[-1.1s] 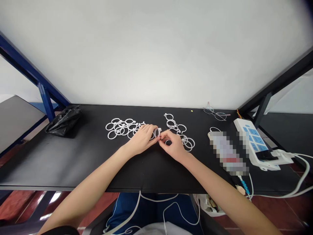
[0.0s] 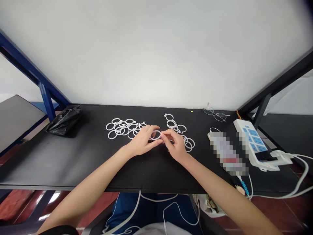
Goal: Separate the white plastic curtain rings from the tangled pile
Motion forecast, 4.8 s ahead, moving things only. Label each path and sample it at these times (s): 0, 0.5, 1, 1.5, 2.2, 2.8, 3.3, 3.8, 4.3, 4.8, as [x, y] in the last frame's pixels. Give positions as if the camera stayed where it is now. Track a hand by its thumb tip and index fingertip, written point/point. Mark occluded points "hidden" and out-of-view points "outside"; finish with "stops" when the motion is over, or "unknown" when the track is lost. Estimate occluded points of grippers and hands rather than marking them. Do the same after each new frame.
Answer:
white plastic curtain ring: hidden hidden hidden hidden hidden [172, 123] [169, 127] stops
left hand: [161, 140]/[160, 130] [161, 137]/[158, 141] [158, 135]/[157, 145] [160, 134]/[159, 140] [158, 138]/[155, 135] [155, 135]/[156, 136] stops
right hand: [162, 136]/[160, 136] [162, 139]/[164, 146] [162, 141]/[162, 148] [164, 137]/[165, 144] [165, 134]/[165, 131] [168, 129]/[166, 125] [168, 131]/[162, 127] [168, 132]/[162, 125] [167, 132]/[161, 126] [166, 132]/[163, 122]

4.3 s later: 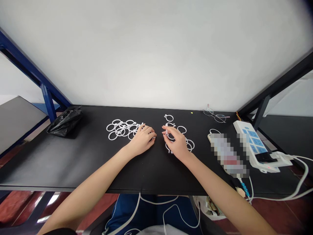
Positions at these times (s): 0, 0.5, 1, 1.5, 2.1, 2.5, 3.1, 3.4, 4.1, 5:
white plastic curtain ring: [168, 129] [167, 129] [157, 138] [157, 137] [156, 134] [154, 138] [154, 139] [154, 140] [154, 140] [154, 136]
left hand: [154, 137]/[156, 138] [155, 138]/[158, 137] [161, 140]/[163, 127] [162, 141]/[162, 132] [160, 138]/[158, 133] [160, 140]/[156, 137] [154, 135]/[154, 138] [154, 137]/[153, 141] [155, 138]/[154, 142] [159, 138]/[156, 136]
right hand: [167, 134]/[161, 127] [166, 133]/[163, 123] [164, 137]/[156, 133] [163, 137]/[156, 133] [164, 137]/[161, 136] [162, 139]/[159, 138] [159, 140]/[160, 146] [159, 141]/[163, 148] [159, 142]/[164, 149] [164, 134]/[162, 135]

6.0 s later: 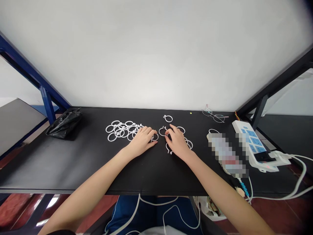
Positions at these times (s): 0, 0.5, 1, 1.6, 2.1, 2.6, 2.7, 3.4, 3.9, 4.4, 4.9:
white plastic curtain ring: [163, 132] [165, 132] [164, 129] [164, 129] [162, 131] [160, 131] [160, 131] [158, 135] [156, 138] stops
left hand: [157, 141]/[156, 135] [157, 141]/[156, 138] [157, 141]/[156, 139] [160, 143]/[162, 128] [160, 141]/[162, 130] [160, 141]/[160, 136] [160, 141]/[161, 135] [159, 139]/[155, 140] [154, 135]/[152, 141] [153, 134]/[153, 142] [160, 141]/[158, 141]
right hand: [167, 136]/[166, 135] [166, 135]/[166, 137] [165, 133]/[166, 135] [165, 132]/[165, 135] [162, 135]/[163, 138] [161, 136]/[162, 138] [161, 136]/[162, 138] [161, 137]/[161, 137] [161, 137]/[162, 138] [160, 140]/[166, 147] [160, 140]/[166, 147]

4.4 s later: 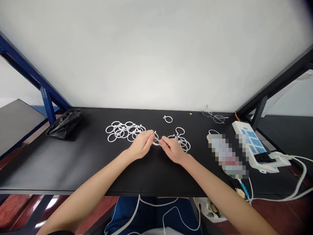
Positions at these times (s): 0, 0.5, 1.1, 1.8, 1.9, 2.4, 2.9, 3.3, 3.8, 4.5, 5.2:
white plastic curtain ring: [168, 119] [168, 119] [168, 119] [168, 119] [168, 119] [168, 119] [168, 119] [168, 119] [168, 119] [168, 119] [168, 126]
left hand: [153, 135]/[153, 143] [160, 142]/[158, 142] [159, 140]/[159, 142] [159, 140]/[159, 142] [159, 139]/[159, 142] [160, 140]/[158, 137] [158, 137]/[155, 134] [157, 137]/[154, 133] [155, 138]/[154, 133] [157, 142]/[156, 134] [152, 136]/[151, 132]
right hand: [160, 141]/[165, 148] [160, 141]/[166, 148] [162, 139]/[166, 147] [161, 140]/[167, 147] [161, 140]/[167, 147] [160, 141]/[169, 148] [158, 143]/[166, 149] [160, 142]/[162, 146] [161, 140]/[159, 142] [165, 130]/[167, 120] [169, 130]/[167, 126]

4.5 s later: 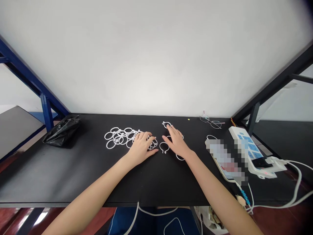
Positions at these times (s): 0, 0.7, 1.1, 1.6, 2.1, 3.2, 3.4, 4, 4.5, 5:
white plastic curtain ring: [167, 125] [168, 132] [168, 135] [168, 136] [165, 135] [158, 138] [158, 138] [160, 142] [161, 143] [161, 144]
left hand: [157, 148]/[156, 140] [151, 142]/[151, 138] [153, 144]/[152, 139] [156, 147]/[156, 142] [157, 149]/[160, 149] [155, 140]/[154, 136] [154, 139]/[154, 139] [155, 142]/[155, 143] [156, 144]/[157, 145] [156, 145]/[157, 148]
right hand: [164, 136]/[166, 126] [169, 136]/[166, 132] [168, 137]/[166, 136] [166, 138]/[166, 140] [165, 139]/[164, 142] [161, 143]/[161, 144] [160, 143]/[160, 145] [158, 146]/[157, 137] [158, 148]/[158, 140] [158, 150]/[158, 143]

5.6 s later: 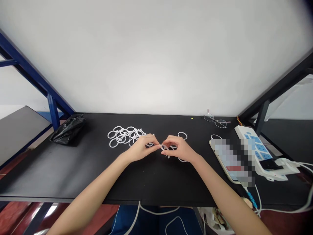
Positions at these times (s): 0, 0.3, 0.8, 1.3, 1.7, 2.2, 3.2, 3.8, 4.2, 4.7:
white plastic curtain ring: [168, 152] [168, 152] [168, 152] [168, 152] [168, 152] [168, 152] [168, 152] [168, 148] [167, 141] [161, 142]
left hand: [161, 146]/[159, 149] [162, 147]/[164, 141] [165, 152]/[165, 137] [164, 150]/[167, 139] [165, 149]/[167, 137] [165, 150]/[165, 142] [147, 135]/[148, 134] [150, 135]/[151, 136] [156, 140]/[158, 137] [163, 148]/[164, 137]
right hand: [162, 153]/[162, 148] [162, 151]/[161, 145] [163, 149]/[163, 141] [161, 147]/[164, 143] [164, 141]/[164, 141] [162, 144]/[162, 144] [162, 147]/[163, 147] [162, 148]/[162, 147] [167, 138]/[170, 137] [167, 138]/[168, 137]

